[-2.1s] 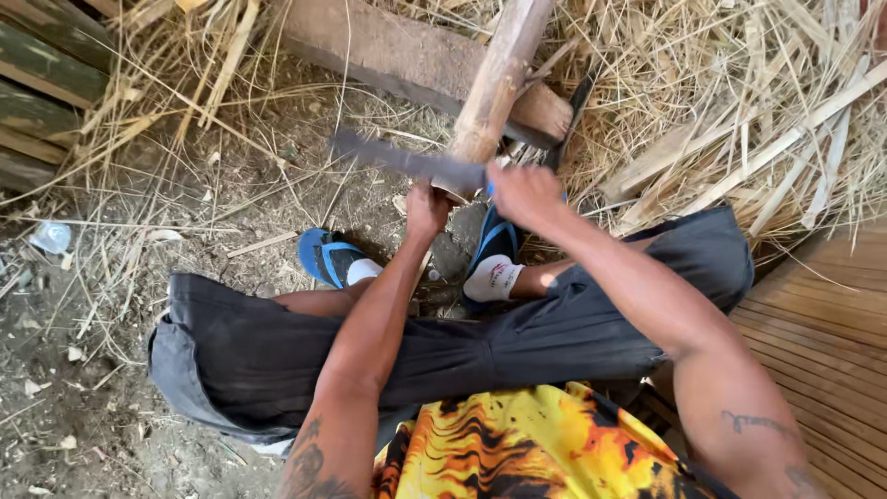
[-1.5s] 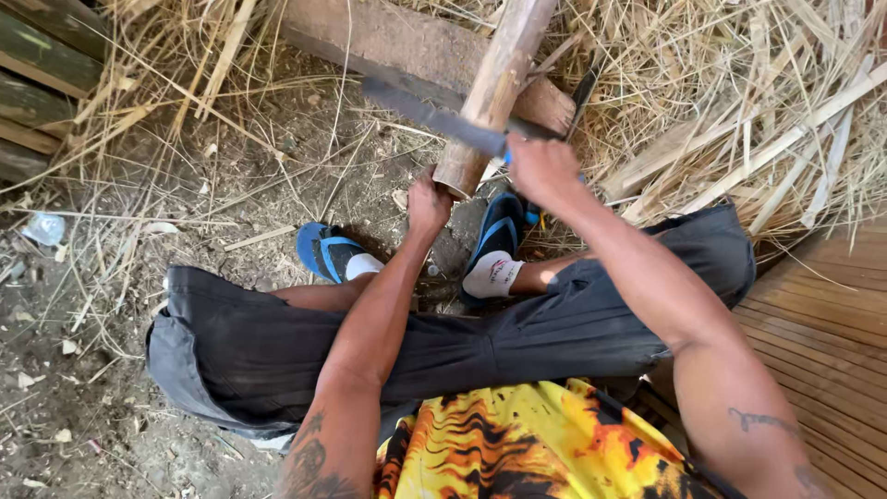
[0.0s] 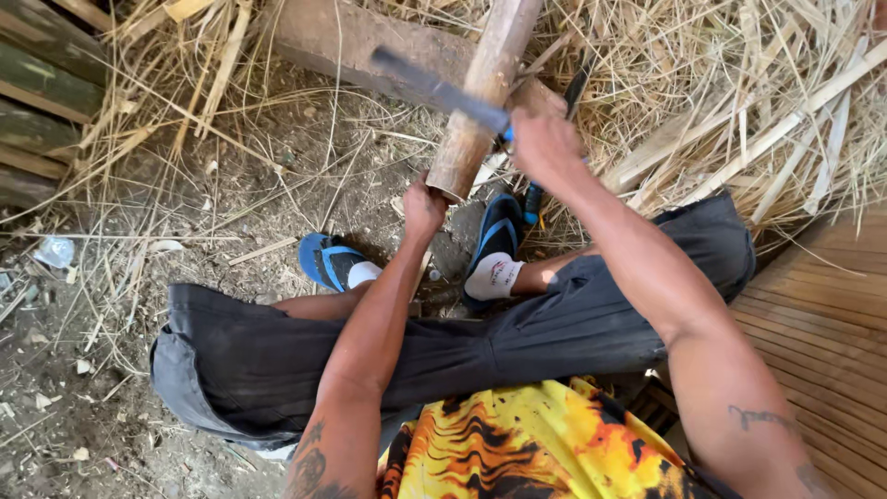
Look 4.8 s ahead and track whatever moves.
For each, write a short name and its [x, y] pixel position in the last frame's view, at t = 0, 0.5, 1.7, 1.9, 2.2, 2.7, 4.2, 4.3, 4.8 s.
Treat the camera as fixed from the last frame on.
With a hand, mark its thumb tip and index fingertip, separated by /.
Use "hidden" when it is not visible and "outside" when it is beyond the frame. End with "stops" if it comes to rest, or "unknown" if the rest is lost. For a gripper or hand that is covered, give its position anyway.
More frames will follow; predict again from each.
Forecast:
bamboo pole: [482, 94] [479, 94] [345, 29] [356, 56] [353, 116] [337, 126] [345, 110] [341, 119] [342, 122]
machete with blue handle: [463, 103] [481, 86] [520, 110] [519, 97] [470, 58] [336, 113] [392, 7] [360, 41] [359, 60]
left hand: [440, 188]/[434, 167] [434, 184]/[432, 172] [352, 94]/outside [344, 143]/[312, 62] [318, 240]/[293, 169] [328, 236]/[278, 183] [337, 224]/[289, 190] [338, 220]/[286, 185] [338, 216]/[290, 191]
right hand: [527, 137]/[527, 131] [524, 149]/[528, 138] [509, 169]/[513, 167] [511, 162]/[522, 163] [498, 131]/[516, 113] [410, 129]/[410, 96] [440, 57]/[450, 41] [423, 88]/[434, 75] [431, 101]/[437, 89]

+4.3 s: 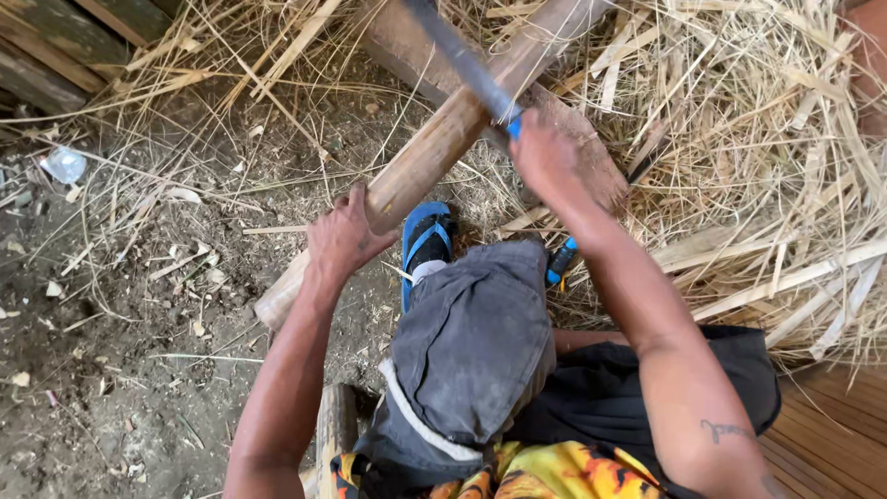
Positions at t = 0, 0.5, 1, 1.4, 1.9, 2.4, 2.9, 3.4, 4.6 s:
bamboo pole: [437, 144] [437, 148] [452, 133] [444, 143] [445, 151] [452, 142] [447, 158] [440, 162] [436, 162]
machete with blue handle: [477, 78] [469, 94] [431, 147] [506, 81] [452, 109] [425, 155] [619, 61] [465, 110] [593, 87]
left hand: [399, 237]/[361, 187] [403, 235]/[362, 194] [401, 235]/[363, 192] [404, 239]/[358, 188] [402, 235]/[367, 191] [403, 231]/[368, 187] [402, 242]/[370, 211] [403, 241]/[374, 206] [388, 255]/[357, 213]
right hand: [519, 139]/[533, 131] [522, 154]/[531, 144] [505, 176]/[516, 164] [538, 150]/[548, 142] [508, 166]/[515, 154] [491, 178]/[496, 169] [603, 121]/[615, 117] [505, 175]/[516, 166] [577, 145]/[601, 143]

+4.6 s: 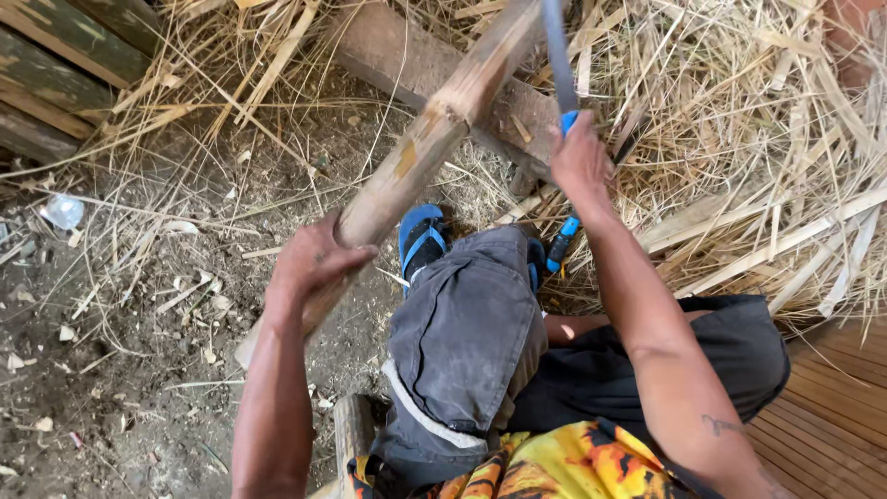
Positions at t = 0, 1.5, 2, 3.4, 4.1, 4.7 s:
bamboo pole: [413, 158] [433, 138] [419, 164] [431, 159] stops
machete with blue handle: [560, 67] [411, 145] [503, 82] [525, 75] [443, 145] [430, 135]
left hand: [377, 253]/[343, 217] [396, 240]/[374, 207] [394, 234]/[375, 206] [394, 251]/[361, 196] stops
right hand: [552, 126]/[576, 120] [487, 169]/[493, 159] [526, 141]/[535, 128] [548, 124]/[557, 100] [519, 178]/[519, 165] [505, 176]/[507, 164]

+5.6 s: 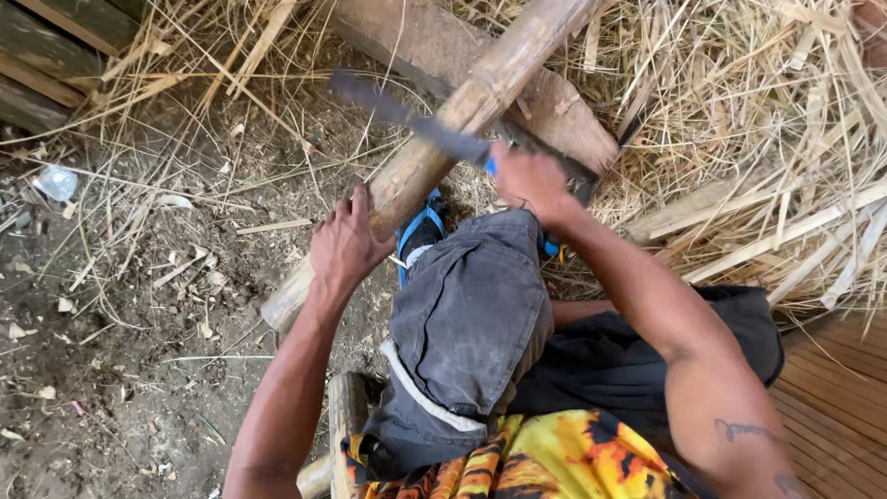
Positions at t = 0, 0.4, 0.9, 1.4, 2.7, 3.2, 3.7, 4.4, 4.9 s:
bamboo pole: [424, 158] [431, 154] [430, 154] [429, 154] [433, 163] [435, 145] [420, 161] [450, 105] [412, 152]
machete with blue handle: [434, 133] [465, 97] [510, 79] [453, 95] [501, 68] [413, 164] [439, 127] [539, 76] [525, 81]
left hand: [393, 243]/[359, 189] [400, 239]/[363, 185] [399, 234]/[367, 180] [400, 233]/[366, 175] [407, 242]/[371, 184] [392, 235]/[358, 189] [398, 235]/[361, 182] [475, 150]/[442, 79] [429, 172]/[407, 105]
right hand: [513, 162]/[514, 150] [534, 142]/[536, 122] [540, 143]/[550, 130] [517, 155]/[522, 145] [554, 125]/[554, 111] [496, 171]/[492, 159] [517, 148]/[520, 140] [545, 145]/[567, 125] [531, 155]/[553, 148]

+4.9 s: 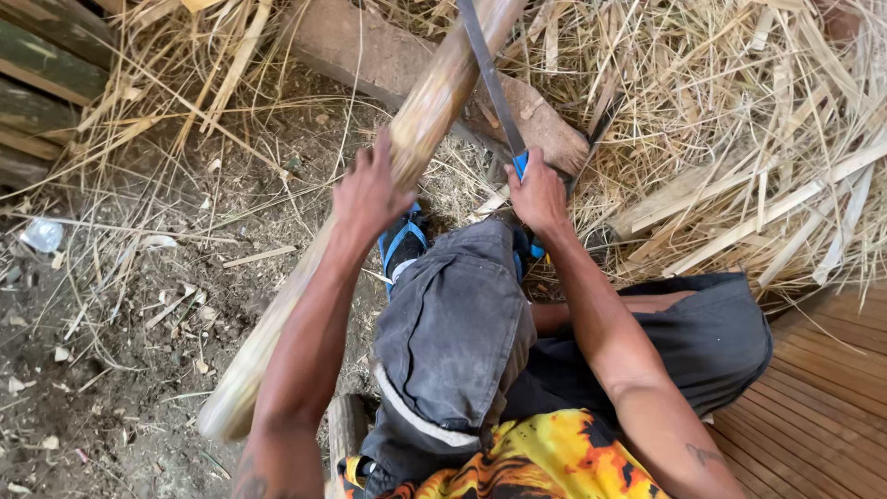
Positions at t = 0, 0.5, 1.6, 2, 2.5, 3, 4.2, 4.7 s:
bamboo pole: [388, 173] [368, 223] [360, 239] [365, 236] [359, 239] stops
machete with blue handle: [496, 94] [466, 108] [393, 128] [391, 175] [546, 58] [481, 85] [402, 154] [392, 173]
left hand: [407, 192]/[379, 127] [389, 251]/[357, 179] [371, 280]/[340, 211] [368, 272]/[334, 203] [361, 290]/[331, 217] [357, 279]/[333, 228] [364, 281]/[331, 233] [373, 281]/[334, 234]
right hand: [508, 167]/[530, 158] [497, 173]/[517, 159] [473, 167]/[469, 156] [475, 155]/[482, 162] [562, 108]/[576, 98] [523, 150]/[532, 125] [477, 191]/[481, 179] [471, 178]/[474, 166]

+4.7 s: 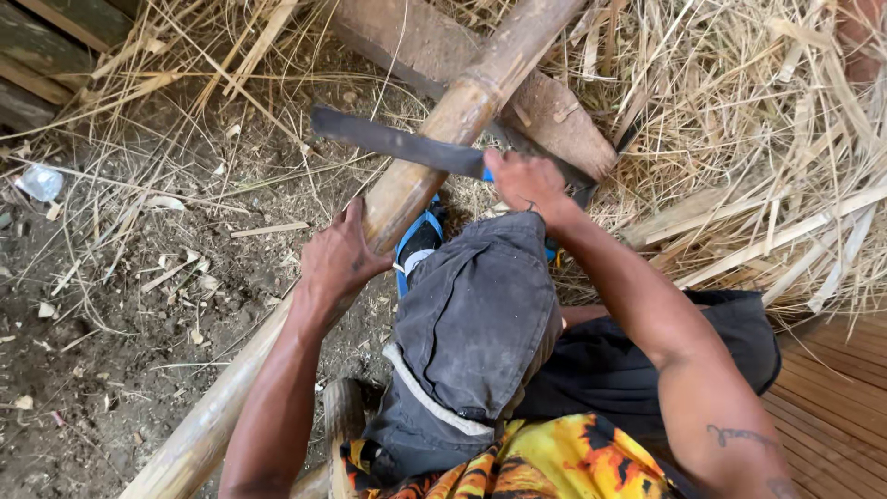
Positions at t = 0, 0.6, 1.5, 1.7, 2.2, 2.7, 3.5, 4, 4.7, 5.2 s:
machete with blue handle: [419, 150] [449, 100] [454, 102] [498, 71] [469, 90] [444, 128] [423, 131] [427, 139] [498, 69] [485, 78]
left hand: [393, 257]/[357, 205] [399, 254]/[358, 192] [382, 263]/[346, 196] [381, 262]/[350, 199] [390, 264]/[361, 198] [391, 262]/[363, 193] [385, 257]/[366, 198] [389, 259]/[363, 191] stops
right hand: [498, 163]/[502, 152] [533, 136]/[536, 143] [526, 137]/[525, 134] [541, 132]/[540, 119] [536, 147]/[537, 136] [527, 151]/[531, 154] [503, 173]/[506, 162] [509, 175]/[513, 165] [543, 143]/[549, 133] [551, 129]/[552, 119]

